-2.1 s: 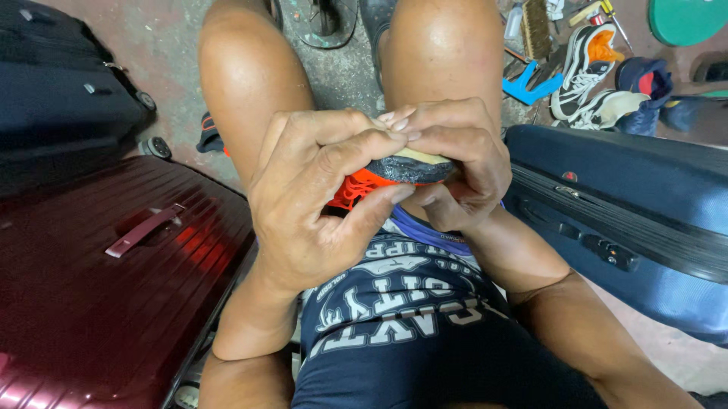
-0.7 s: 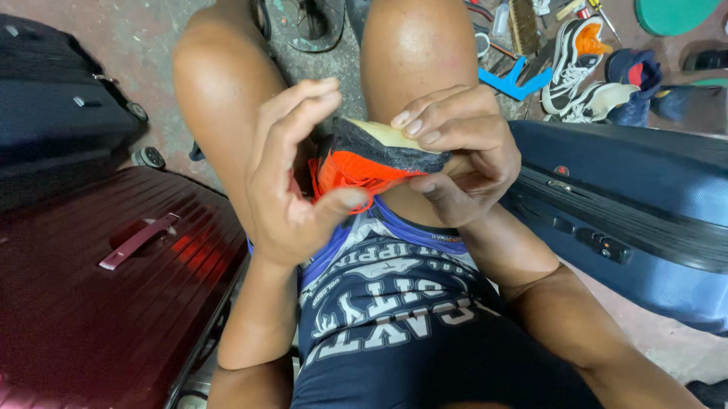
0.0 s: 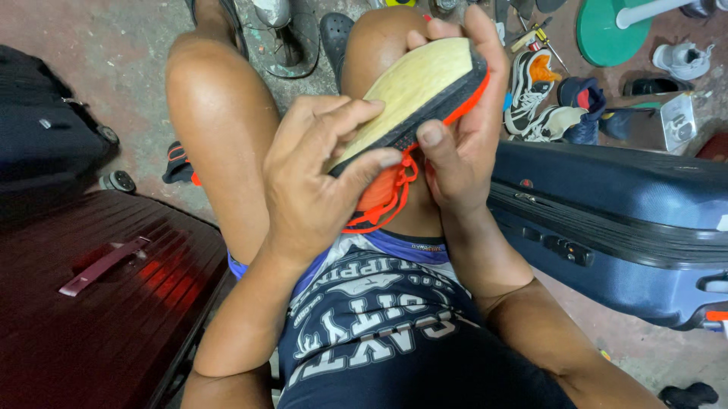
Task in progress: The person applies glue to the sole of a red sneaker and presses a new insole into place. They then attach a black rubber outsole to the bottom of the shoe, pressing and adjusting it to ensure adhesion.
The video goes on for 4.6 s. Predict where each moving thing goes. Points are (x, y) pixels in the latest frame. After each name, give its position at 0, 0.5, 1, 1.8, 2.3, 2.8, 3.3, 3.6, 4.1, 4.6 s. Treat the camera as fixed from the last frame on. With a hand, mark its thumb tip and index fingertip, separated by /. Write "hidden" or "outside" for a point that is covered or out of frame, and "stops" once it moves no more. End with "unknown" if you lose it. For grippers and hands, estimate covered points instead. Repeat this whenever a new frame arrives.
red sneaker with cream midsole: (404, 125) (400, 127) (390, 128) (378, 132) (395, 135) (391, 135) (368, 133) (346, 129) (262, 148) (265, 136)
left hand: (399, 150)/(370, 101) (390, 136)/(374, 100) (373, 132)/(359, 95) (356, 107)/(365, 61) (377, 146)/(351, 77) (367, 139)/(355, 83) (337, 124)/(327, 84) (287, 107)/(296, 70) (269, 118)/(278, 86) (254, 94)/(244, 59)
right hand: (425, 133)/(476, 29) (427, 117)/(418, 91) (407, 113)/(400, 92) (414, 84)/(384, 62) (461, 19)/(426, 36) (397, 103)/(406, 106) (357, 109)/(378, 108) (376, 155)/(391, 151) (383, 215)/(376, 174) (343, 205)/(308, 169)

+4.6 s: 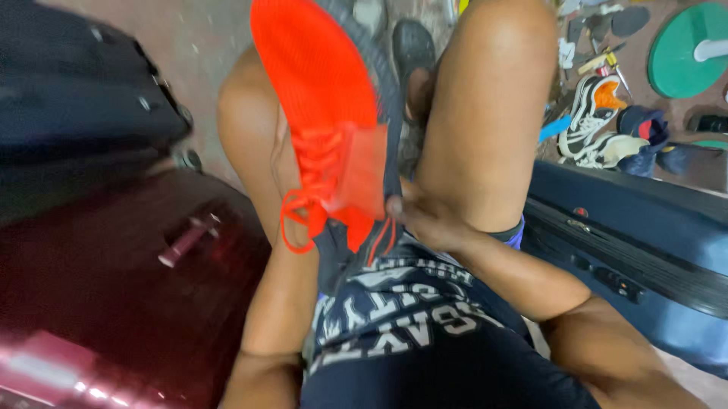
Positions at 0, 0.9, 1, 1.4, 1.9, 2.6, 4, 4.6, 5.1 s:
red sneaker with cream midsole: (336, 136) (408, 109) (422, 88) (457, 54) (483, 62) (460, 113) (416, 123) (347, 113) (385, 54)
left hand: (339, 98)/(332, 67) (414, 134)/(404, 118) (439, 130)/(419, 111) (469, 83)/(436, 94) (485, 89)/(450, 72) (482, 109)/(471, 60) (450, 136)/(429, 92) (220, 37)/outside (394, 79)/(353, 34)
right hand: (397, 207)/(363, 172) (459, 120)/(415, 64) (466, 104)/(433, 44) (492, 75)/(481, 20) (495, 122)/(484, 17) (490, 132)/(467, 70) (443, 126)/(446, 95) (423, 209)/(382, 128) (389, 161)/(427, 65)

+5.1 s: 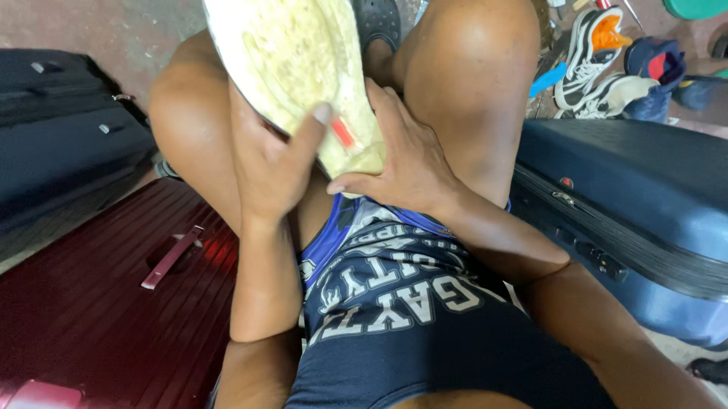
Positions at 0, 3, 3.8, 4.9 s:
red sneaker with cream midsole: (309, 74) outside (284, 59) (323, 184)
black perforated rubber outsole: hidden outside outside (491, 219)
left hand: (319, 111)/(269, 54) outside outside (274, 128)/(217, 94)
right hand: (334, 188)/(365, 76) outside (352, 128)/(337, 41) (571, 220)/(519, 173)

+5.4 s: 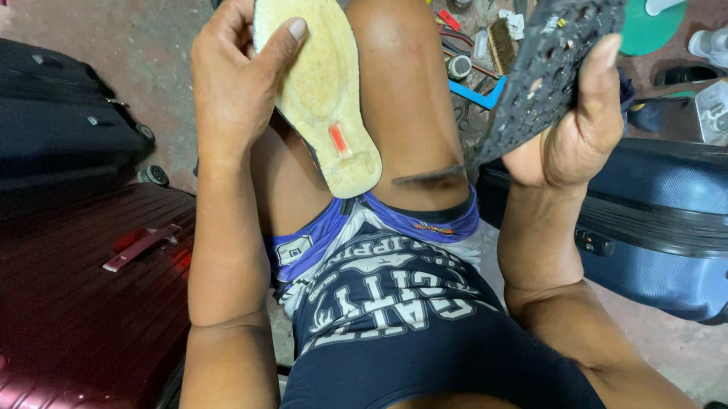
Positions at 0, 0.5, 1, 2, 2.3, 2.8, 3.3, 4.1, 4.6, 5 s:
red sneaker with cream midsole: (321, 91) (289, 16) (311, 70) (297, 85) (291, 85) stops
black perforated rubber outsole: (546, 85) (407, 177) (390, 214) (386, 207) (384, 203) (387, 198) (392, 195) (389, 195) stops
left hand: (301, 23)/(283, 11) (310, 79)/(295, 46) (346, 141)/(311, 114) (340, 167)/(310, 124) (335, 166)/(310, 126) (340, 173)/(313, 133) (342, 172)/(320, 133) (338, 171)/(318, 133) stops
right hand: (610, 52)/(584, 15) (445, 183)/(432, 160) (409, 199)/(406, 175) (388, 162)/(383, 150) (382, 154)/(381, 138) (384, 147)/(396, 125) (391, 149)/(402, 123) (382, 145)/(396, 123) (384, 145)/(404, 119) (385, 149)/(405, 122)

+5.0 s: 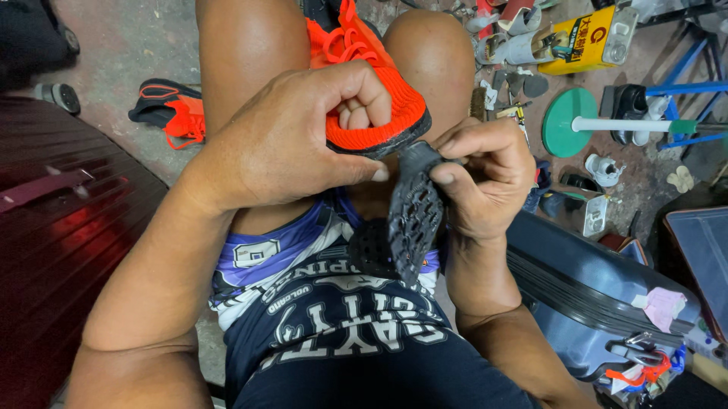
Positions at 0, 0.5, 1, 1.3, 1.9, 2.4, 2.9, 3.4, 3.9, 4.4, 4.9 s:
red sneaker with cream midsole: (364, 70) (367, 72) (370, 77) (369, 74) (370, 64) (384, 57) (363, 76) (365, 75) (364, 67) (367, 52) (378, 40)
black perforated rubber outsole: (412, 214) (402, 211) (401, 209) (397, 207) (393, 188) (400, 180) (389, 184) (381, 178) (375, 167) (384, 160) (392, 147)
left hand: (378, 176)/(373, 124) (375, 172)/(375, 122) (373, 181)/(376, 121) (388, 142)/(365, 126) (363, 113)/(351, 105) (377, 109)/(359, 105) (357, 168)/(334, 160) (353, 160)/(328, 136) (341, 132)/(320, 120) (372, 111)/(337, 69) (373, 95)/(347, 70)
right hand: (431, 166)/(454, 147) (417, 155)/(439, 143) (414, 155)/(437, 143) (406, 158)/(428, 143) (401, 138)/(412, 118) (405, 126)/(421, 112) (408, 128)/(425, 122) (406, 115)/(424, 112) (396, 101)/(417, 99) (396, 90)/(410, 80) (406, 92)/(429, 90)

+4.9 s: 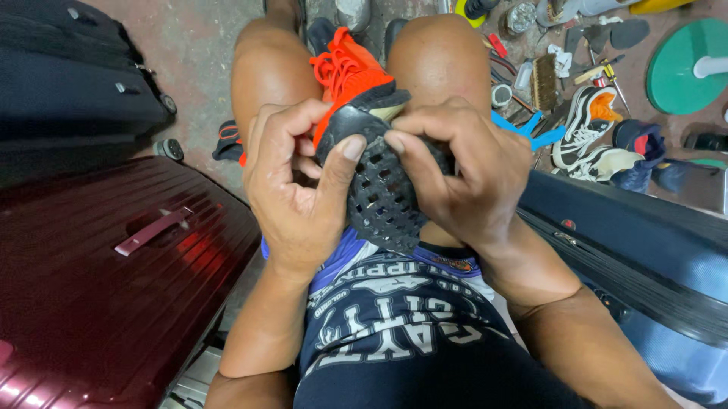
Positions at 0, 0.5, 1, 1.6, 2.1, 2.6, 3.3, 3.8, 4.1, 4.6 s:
red sneaker with cream midsole: (353, 85) (351, 84) (348, 75) (339, 65) (311, 115) (333, 95) (340, 103) (323, 124) (331, 119) (322, 124)
black perforated rubber outsole: (384, 184) (383, 177) (385, 169) (363, 151) (382, 184) (382, 152) (387, 126) (385, 158) (381, 147) (370, 144)
left hand: (360, 136)/(331, 118) (361, 141)/(334, 126) (356, 117)/(330, 117) (306, 93)/(314, 104) (270, 43)/(289, 74) (298, 129)/(291, 115) (330, 151)/(289, 128) (343, 200)/(301, 168) (323, 173)/(306, 159) (306, 161)/(295, 163)
right hand: (391, 127)/(411, 124) (385, 114)/(406, 107) (384, 94)/(397, 89) (405, 127)/(419, 94) (432, 205)/(410, 210) (416, 190)/(396, 188) (411, 186)/(394, 186) (425, 217)/(393, 155) (394, 203)/(380, 116) (393, 195)/(374, 192)

